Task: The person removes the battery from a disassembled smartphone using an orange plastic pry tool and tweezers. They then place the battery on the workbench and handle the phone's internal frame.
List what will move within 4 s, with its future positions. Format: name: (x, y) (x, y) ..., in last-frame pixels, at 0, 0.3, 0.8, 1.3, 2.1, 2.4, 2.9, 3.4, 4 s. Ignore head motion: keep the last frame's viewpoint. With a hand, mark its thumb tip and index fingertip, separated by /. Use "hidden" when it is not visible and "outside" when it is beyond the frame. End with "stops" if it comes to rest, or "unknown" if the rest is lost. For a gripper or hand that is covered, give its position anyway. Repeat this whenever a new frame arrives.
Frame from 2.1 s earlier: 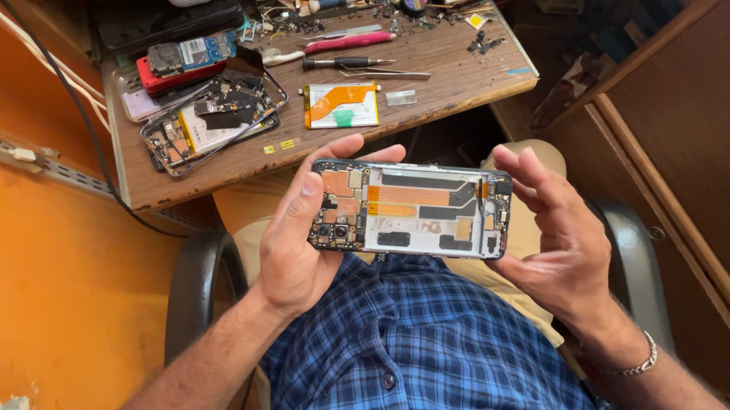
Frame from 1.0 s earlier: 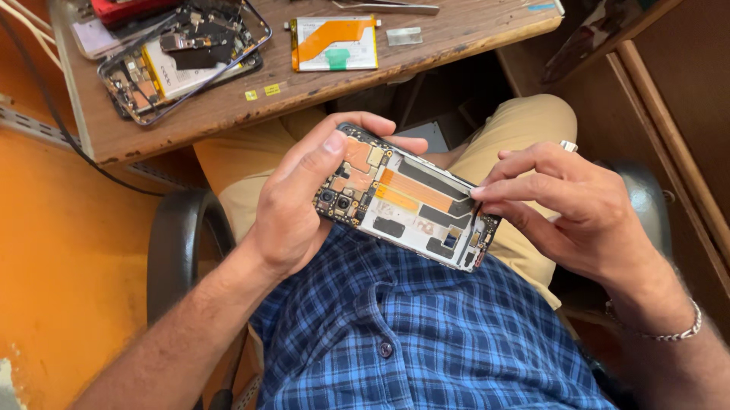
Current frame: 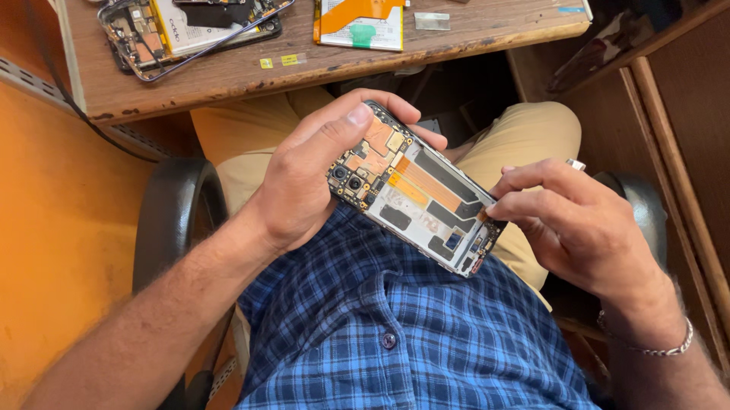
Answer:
disassembled smartphone frame: (417, 191) (414, 197) (398, 215) (387, 231) (392, 237) (387, 238) (387, 238) (387, 239) (393, 239)
left hand: (360, 108)/(414, 116) (364, 113)/(415, 127) (362, 130)/(409, 147) (362, 138)/(405, 158) (373, 145)/(412, 169) (371, 147)/(409, 170) (370, 150)/(409, 170) (374, 150)/(409, 173) (376, 152)/(413, 173)
right hand: (510, 212)/(500, 208) (513, 227)/(490, 219) (504, 237)/(492, 219) (481, 286)/(446, 277) (471, 287)/(448, 277) (470, 277)/(448, 268) (476, 278)/(462, 271) (492, 259)/(468, 257) (468, 258)/(469, 214)

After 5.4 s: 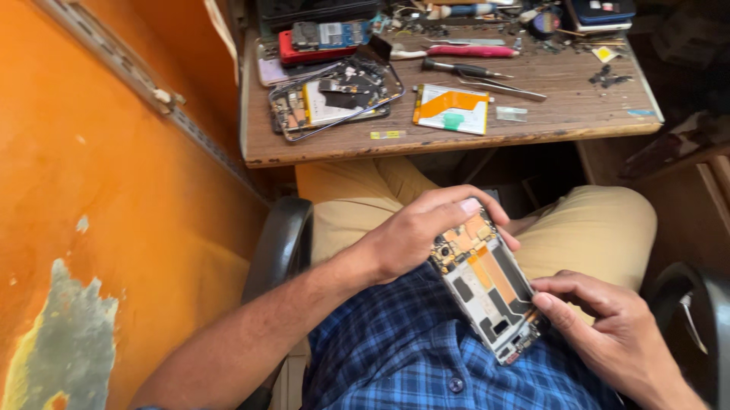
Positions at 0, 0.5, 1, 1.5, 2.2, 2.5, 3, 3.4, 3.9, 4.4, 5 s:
disassembled smartphone frame: (487, 285) (490, 272) (490, 302) (515, 264) (521, 267) (524, 253) (486, 264) (503, 306) (503, 342) (499, 334) (495, 334)
curved metal tweezers: (504, 89) (504, 89) (504, 89) (504, 89) (496, 92) (561, 99) (650, 362) outside (705, 402) hidden hidden
left hand: (471, 203)/(501, 221) (458, 194)/(489, 181) (477, 343)/(543, 293) (502, 304)/(536, 235) (511, 298)/(549, 236) (506, 282)/(542, 230) (474, 225)/(537, 260) (499, 261)/(553, 315) (507, 271)/(546, 352) (495, 253)/(549, 317) (492, 258)/(542, 341)
right hand: (542, 306)/(533, 288) (547, 297)/(527, 271) (560, 293)/(525, 275) (541, 111)/(550, 82) (515, 98)/(519, 97) (573, 111)/(585, 109) (689, 329)/(681, 321) outside (639, 375)/(625, 343) outside/(494, 333) outside/(469, 375)

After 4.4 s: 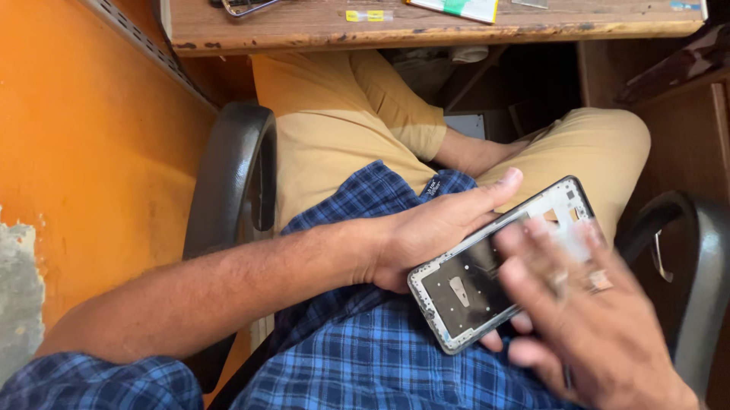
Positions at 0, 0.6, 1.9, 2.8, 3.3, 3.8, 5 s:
disassembled smartphone frame: (502, 264) (499, 265) (512, 265) (493, 285) (486, 280) (481, 278) (477, 262)
curved metal tweezers: hidden hidden outside (671, 295) (671, 295) (667, 300) (594, 232)
left hand: (512, 174)/(559, 248) (509, 179)/(547, 272) (542, 188)/(601, 251) (526, 213)/(551, 307) (521, 205)/(557, 286) (515, 200)/(560, 267) (498, 198)/(541, 282)
right hand: (501, 343)/(505, 264) (484, 395)/(474, 308) outside (636, 286)/(658, 253) (625, 261)/(649, 238) (614, 262)/(640, 240) (582, 249)/(609, 224)

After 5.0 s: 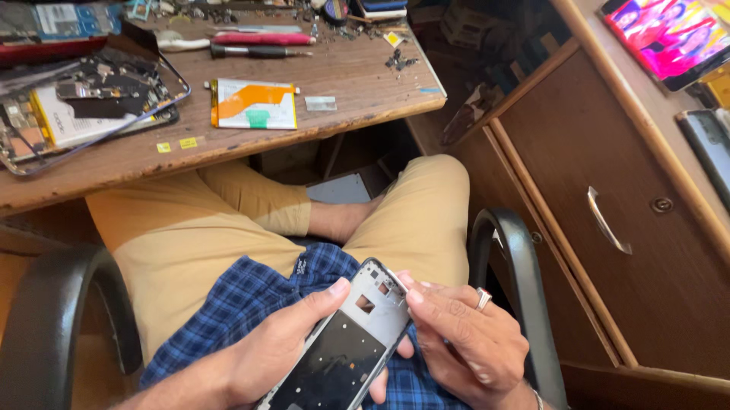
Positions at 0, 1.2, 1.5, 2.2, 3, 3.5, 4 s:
disassembled smartphone frame: (340, 347) (352, 364) (349, 363) (345, 359) (346, 365) (355, 372) (356, 372)
curved metal tweezers: (408, 296) (456, 324) (446, 342) (437, 338) (447, 355) (458, 362) (469, 336)
left hand: (341, 281)/(400, 343) (360, 279)/(418, 351) (359, 279)/(414, 358) (354, 275)/(405, 350) (358, 278)/(409, 367) (364, 283)/(417, 372) (364, 285)/(418, 364)
right hand: (415, 306)/(416, 286) (424, 299)/(427, 286) (420, 305)/(419, 298) (415, 305)/(412, 300) (411, 313)/(420, 297) (428, 316)/(435, 306) (437, 303)/(441, 290)

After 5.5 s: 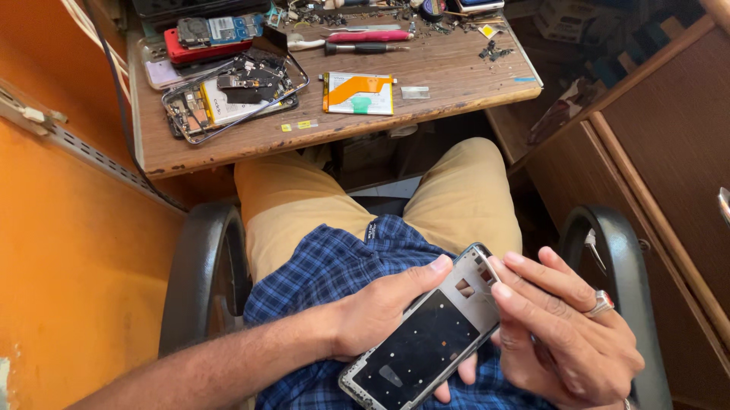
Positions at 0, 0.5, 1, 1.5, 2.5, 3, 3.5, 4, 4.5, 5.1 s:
disassembled smartphone frame: (423, 333) (422, 330) (423, 322) (420, 310) (439, 332) (432, 334) (431, 336) (439, 339) (429, 339) (396, 321)
curved metal tweezers: (525, 328) (524, 325) (579, 276) (567, 283) (447, 332) (410, 344) (417, 343) (421, 345) (377, 348) (356, 342)
left hand: (442, 255)/(486, 341) (443, 254)/(484, 339) (440, 244)/(496, 299) (426, 243)/(494, 285) (467, 272)/(497, 336) (469, 273)/(494, 339) (469, 273)/(494, 341) (471, 277)/(493, 342) (462, 280)/(487, 338) (450, 283)/(447, 320)
right hand: (499, 291)/(503, 278) (499, 287)/(500, 277) (557, 270)/(557, 243) (555, 281)/(543, 255) (467, 345)/(455, 324) (460, 405)/(484, 381) (465, 390)/(481, 376) (481, 380)/(491, 365) (422, 384)/(389, 374) (413, 338)/(388, 329)

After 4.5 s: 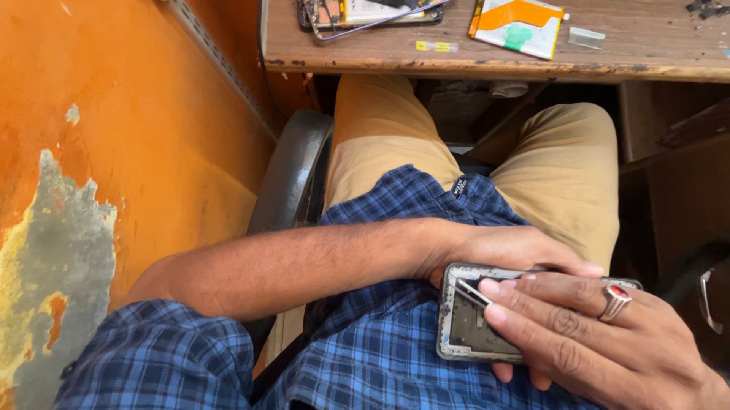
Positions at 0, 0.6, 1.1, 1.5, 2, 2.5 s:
disassembled smartphone frame: (530, 315) (493, 285) (499, 284) (497, 290) (523, 310) (536, 234)
curved metal tweezers: (488, 304) (447, 291) (465, 295) (501, 297) outside outside
left hand: (603, 269)/(603, 338) (568, 268)/(554, 304) (569, 269)/(559, 307) (566, 272)/(556, 303) (583, 262)/(595, 315) (579, 184)/(624, 224)
right hand: (532, 356)/(498, 334) (509, 308)/(483, 290) (533, 327)/(497, 304) (563, 347)/(531, 312) outside (648, 11)/outside

